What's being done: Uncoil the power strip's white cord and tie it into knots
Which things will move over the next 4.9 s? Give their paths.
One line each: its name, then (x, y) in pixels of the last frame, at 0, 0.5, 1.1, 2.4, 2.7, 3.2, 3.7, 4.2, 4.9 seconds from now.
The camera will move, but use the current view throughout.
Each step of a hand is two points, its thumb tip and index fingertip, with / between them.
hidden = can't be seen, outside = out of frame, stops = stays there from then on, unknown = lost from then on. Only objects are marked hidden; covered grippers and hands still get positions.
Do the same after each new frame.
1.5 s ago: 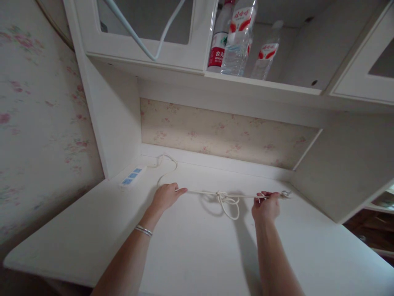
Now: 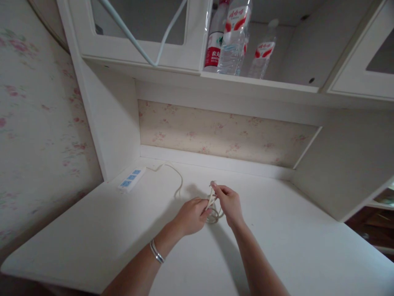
white power cord with plug: (212, 209) (199, 217) (196, 216) (189, 206) (191, 205) (196, 206) (194, 205) (192, 207) (192, 208)
left hand: (211, 209)/(211, 212) (197, 193)/(202, 189) (195, 191)/(199, 188) (182, 184)/(184, 183) (187, 184)/(188, 187) (196, 192)/(197, 183) (192, 191)/(193, 184) (189, 186)/(190, 193) (187, 185)/(188, 194)
right hand: (216, 186)/(213, 191) (210, 197)/(205, 192) (209, 207)/(200, 201) (201, 210)/(195, 208) (200, 208)/(194, 208) (200, 201)/(195, 199) (199, 198)/(193, 200) (195, 199)/(192, 201) (202, 204)/(201, 200)

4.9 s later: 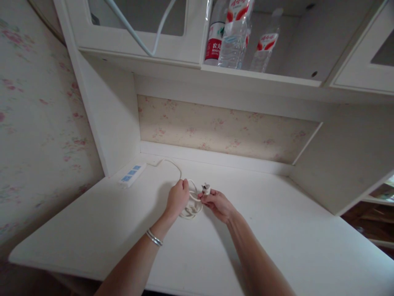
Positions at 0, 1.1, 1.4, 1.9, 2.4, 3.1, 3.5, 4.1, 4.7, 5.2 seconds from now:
white power cord with plug: (192, 202) (205, 187) (218, 197) (256, 198) (266, 186) (198, 189) (194, 198) stops
left hand: (187, 180)/(188, 188) (206, 192)/(209, 194) (205, 198)/(203, 203) (193, 197)/(188, 201) (179, 170)/(176, 171) (194, 158)/(204, 171) (199, 175)/(197, 164) (194, 174)/(196, 174) (192, 176)/(194, 179) (192, 175)/(188, 185)
right hand: (202, 198)/(201, 195) (223, 175)/(218, 180) (241, 169)/(238, 176) (293, 176)/(293, 181) (311, 163)/(304, 168) (201, 150)/(198, 158) (200, 158)/(203, 168) (210, 178)/(213, 169) (204, 176)/(202, 177) (209, 185)/(214, 193)

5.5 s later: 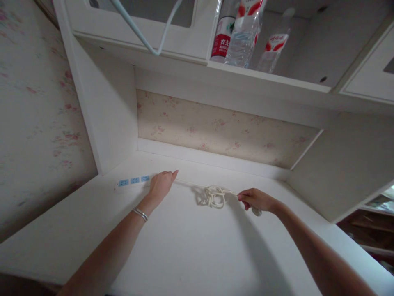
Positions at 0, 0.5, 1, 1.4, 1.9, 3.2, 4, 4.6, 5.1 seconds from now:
white power cord with plug: (213, 197) (210, 206) (202, 203) (191, 200) (191, 205) (198, 211) (218, 220) (228, 216) (249, 220)
left hand: (178, 173)/(171, 180) (175, 170)/(170, 178) (185, 183)/(187, 179) (185, 176)/(188, 185) (193, 192)/(195, 194) (194, 193)/(196, 196) (190, 189)/(184, 191) (180, 195)/(179, 196) (183, 187)/(180, 190)
right hand: (240, 197)/(246, 206) (236, 228)/(230, 231) (213, 193)/(221, 206) (190, 188)/(193, 198) (186, 183)/(186, 190) (199, 193)/(202, 196) (235, 229)/(230, 235) (236, 205)/(236, 209) (255, 201)/(258, 208)

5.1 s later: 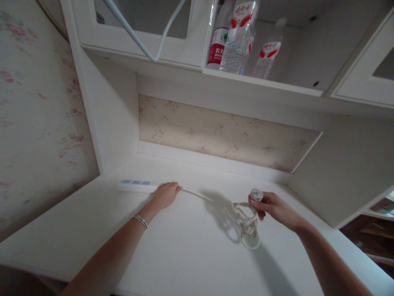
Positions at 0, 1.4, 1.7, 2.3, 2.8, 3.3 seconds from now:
white power cord with plug: (244, 220) (190, 206) (192, 205) (190, 176) (191, 166) (189, 167)
white power strip with blue sockets: (137, 186) (137, 186) (151, 194) (139, 185) (130, 182) (127, 183)
left hand: (181, 188)/(178, 191) (189, 195)/(191, 194) (153, 207)/(163, 186) (154, 177)/(150, 186) (138, 169)/(135, 181) (135, 172)/(129, 177)
right hand: (249, 201)/(253, 209) (193, 185)/(192, 183) (195, 185)/(194, 184) (201, 168)/(205, 168) (199, 171)/(203, 170) (185, 187)/(186, 183)

